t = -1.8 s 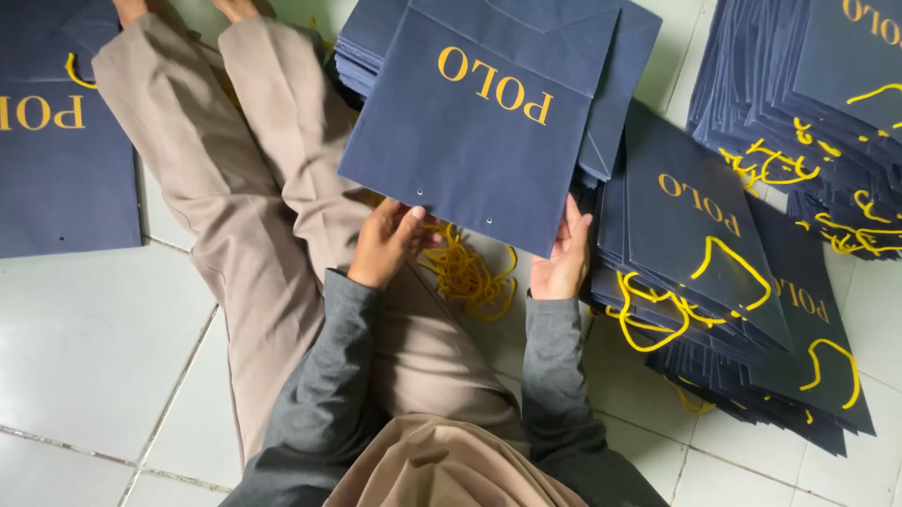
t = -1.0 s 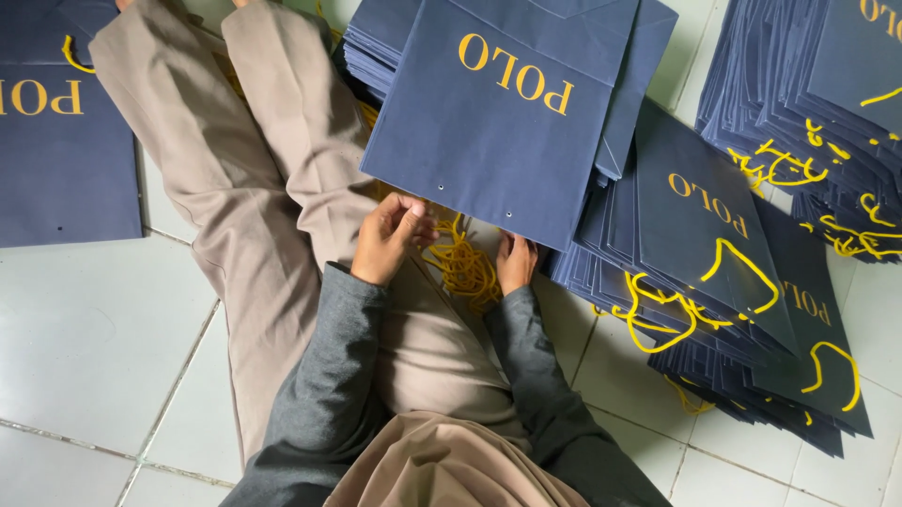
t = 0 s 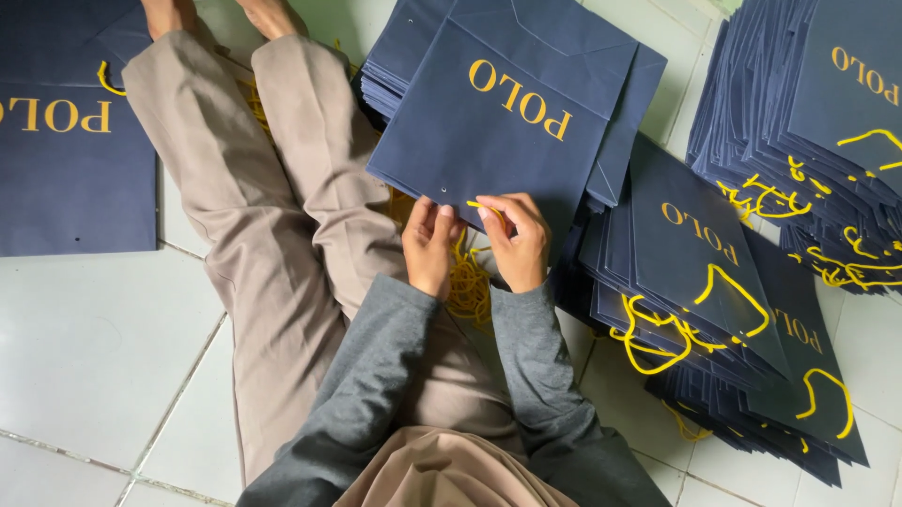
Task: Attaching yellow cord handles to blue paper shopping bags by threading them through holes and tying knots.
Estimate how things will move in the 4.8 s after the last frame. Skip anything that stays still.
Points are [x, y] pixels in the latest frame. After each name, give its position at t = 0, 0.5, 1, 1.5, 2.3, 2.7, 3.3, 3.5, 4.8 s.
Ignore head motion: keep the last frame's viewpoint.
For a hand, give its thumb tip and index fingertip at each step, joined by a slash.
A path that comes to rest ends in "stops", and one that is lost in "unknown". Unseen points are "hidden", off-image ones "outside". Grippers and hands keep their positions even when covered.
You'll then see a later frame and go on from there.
blue POLO paper bag: [505, 115] [501, 119] [501, 128] [499, 128] [494, 136] [491, 138] [490, 138] [487, 140] [485, 147]
yellow cord: [479, 215] [472, 219] [473, 237] [474, 243] [480, 252] [475, 254] [481, 251] stops
left hand: [445, 207]/[438, 185] [443, 215]/[436, 198] [455, 227]/[439, 191] [456, 232]/[436, 197] [447, 227]/[430, 202] [447, 227]/[428, 206] [441, 224]/[427, 206] [439, 227]/[425, 208] [439, 224]/[440, 209]
right hand: [484, 209]/[477, 197] [468, 211]/[466, 200] [462, 212]/[452, 203] [459, 207]/[451, 205] [462, 212]/[451, 210] [445, 209]/[448, 211] [455, 216]/[449, 215] [449, 213]/[446, 213] [459, 238]/[450, 218]

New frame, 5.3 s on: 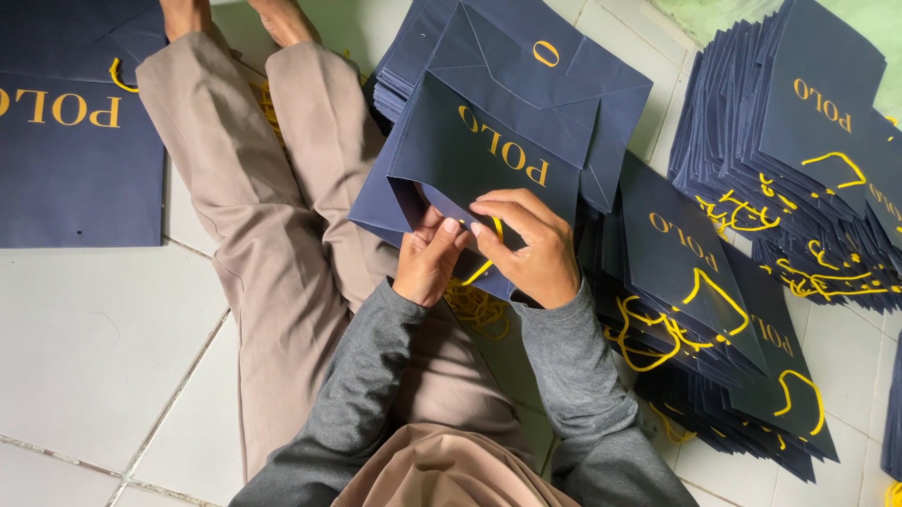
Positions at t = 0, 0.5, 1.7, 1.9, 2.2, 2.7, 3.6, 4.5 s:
blue POLO paper bag: [498, 146] [503, 143] [513, 141] [514, 142] [517, 142] [518, 141] [513, 141] [510, 140]
yellow cord: [499, 232] [504, 237] [533, 230] [535, 230] [538, 229] [541, 232] [545, 229] [533, 230]
left hand: [453, 218]/[461, 201] [463, 227]/[469, 207] [487, 230]/[493, 225] [487, 231]/[493, 226] [491, 235]/[498, 233] [495, 234]/[503, 233] [505, 236]/[511, 230] [498, 227]/[500, 219]
right hand: [478, 224]/[472, 208] [482, 223]/[482, 217] [504, 230]/[505, 233] [503, 229]/[504, 235] [503, 233]/[506, 239] [509, 239]/[511, 238] [509, 237]/[512, 238] [501, 242]/[504, 246]

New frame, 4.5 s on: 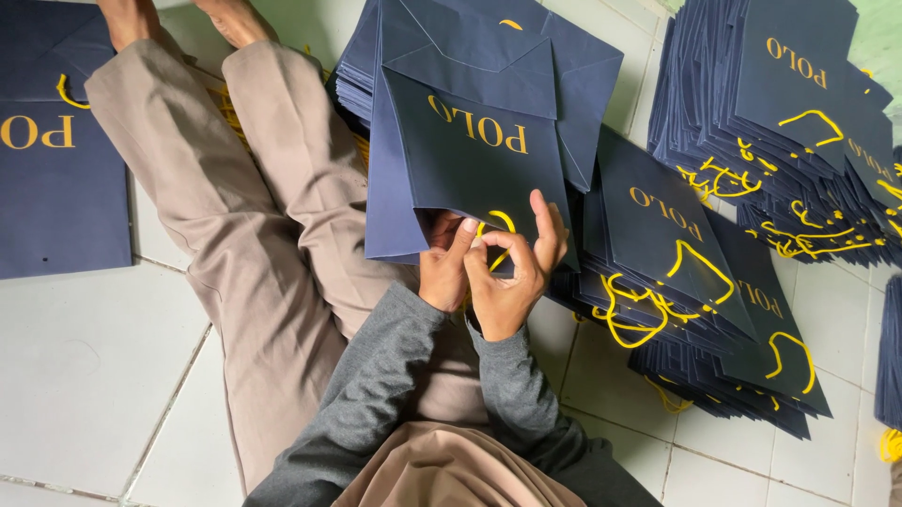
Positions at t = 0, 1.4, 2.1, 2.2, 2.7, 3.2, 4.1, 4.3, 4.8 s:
blue POLO paper bag: [476, 130] [443, 127] [434, 125] [436, 126] [434, 127] [433, 128] [430, 133] [428, 135] [424, 139]
yellow cord: [507, 221] [417, 208] [445, 191] [446, 189] [443, 196] [440, 195] [428, 192] [426, 194] [417, 174]
left hand: [473, 221]/[474, 211] [394, 206]/[388, 183] [442, 252]/[432, 217] [441, 255]/[429, 222] [441, 251]/[429, 224] [444, 254]/[429, 222] [429, 231]/[430, 213] [440, 236]/[431, 218] [445, 233]/[436, 226]
right hand: [475, 237]/[479, 241] [427, 297]/[424, 294] [480, 222]/[503, 185] [480, 223]/[505, 182] [465, 237]/[458, 226] [461, 225]/[454, 229] [461, 228]/[458, 229] stops

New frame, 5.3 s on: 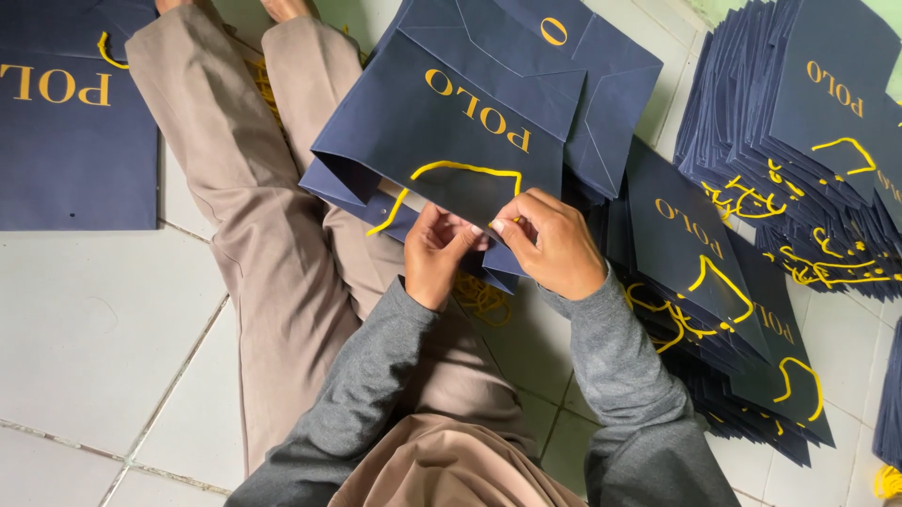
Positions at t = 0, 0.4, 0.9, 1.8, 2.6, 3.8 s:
blue POLO paper bag: [462, 127] [464, 123] [463, 125] [461, 126] [482, 86] [491, 81]
yellow cord: [458, 166] [458, 170] [454, 171] [452, 170] [509, 177] [481, 171]
left hand: [481, 225]/[466, 211] [485, 232]/[478, 219] [483, 231]/[470, 219] [483, 230]/[478, 228] [489, 313]/[492, 312] [470, 231]/[470, 224]
right hand: [502, 225]/[501, 225] [498, 215]/[500, 227] [504, 205]/[490, 221] [494, 210]/[489, 222] [530, 183]/[532, 173] [483, 221]/[478, 220]

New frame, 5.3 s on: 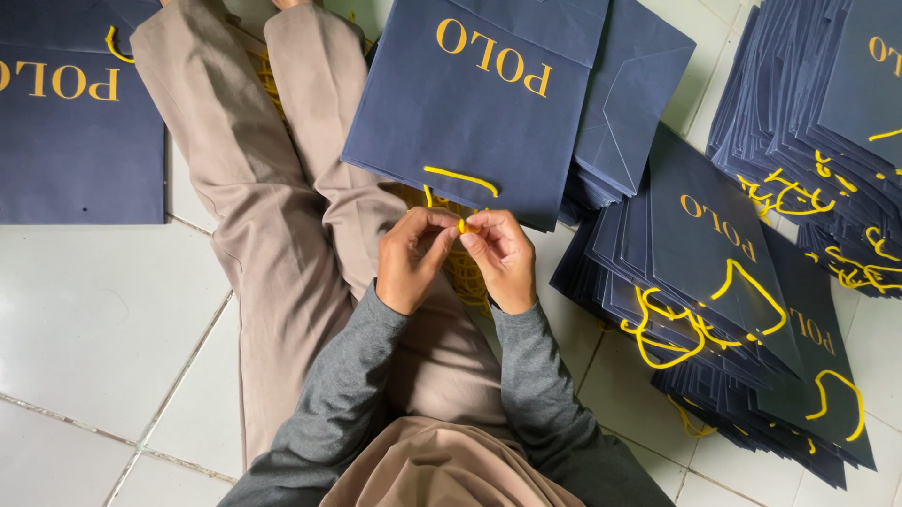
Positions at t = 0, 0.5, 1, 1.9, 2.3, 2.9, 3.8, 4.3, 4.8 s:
yellow cord: [465, 180] [464, 184] [464, 183] [463, 185] [465, 182] [462, 183] [454, 181] [453, 179] [416, 194]
left hand: [456, 228]/[455, 225] [450, 227]/[450, 229] [472, 245]/[465, 219] [462, 246]/[464, 231] [469, 246]/[466, 237] [470, 256]/[461, 237] [438, 214]/[441, 205] [420, 206]/[416, 196] [401, 203]/[402, 195]
right hand: [464, 231]/[467, 217] [483, 234]/[468, 226] [477, 231]/[470, 224] [471, 239]/[469, 233] [475, 239]/[473, 232] [481, 232]/[481, 236] [434, 245]/[443, 231] [430, 231]/[429, 232] [407, 189]/[402, 176]

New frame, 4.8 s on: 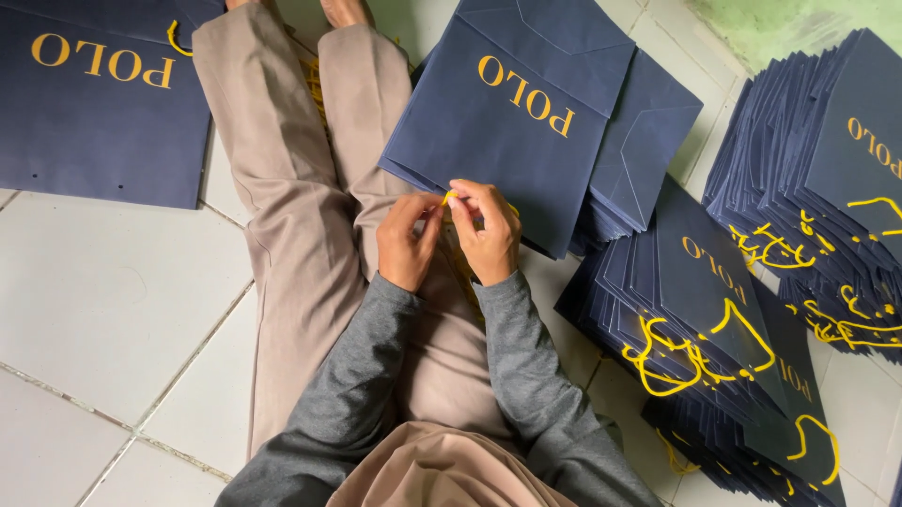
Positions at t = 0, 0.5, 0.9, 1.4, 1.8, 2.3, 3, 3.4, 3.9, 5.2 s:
yellow cord: [459, 200] [449, 199] [449, 202] [448, 200] [445, 201] [446, 206] [445, 200] [450, 203] [458, 199] [485, 195]
left hand: [441, 207]/[445, 200] [434, 204]/[435, 199] [428, 204]/[423, 197] [433, 206]/[430, 197] [434, 205]/[429, 201] [428, 204]/[425, 203] [417, 201]/[416, 198] [439, 219]/[419, 186] [434, 209]/[431, 206] [445, 228]/[443, 228]
right hand: [453, 194]/[452, 181] [443, 197]/[436, 188] [447, 196]/[440, 196] [444, 199]/[442, 199] [443, 198]/[438, 197] [446, 206]/[437, 198] [438, 203]/[438, 198] [437, 201]/[436, 202] [449, 192]/[443, 195] [450, 212]/[449, 216]

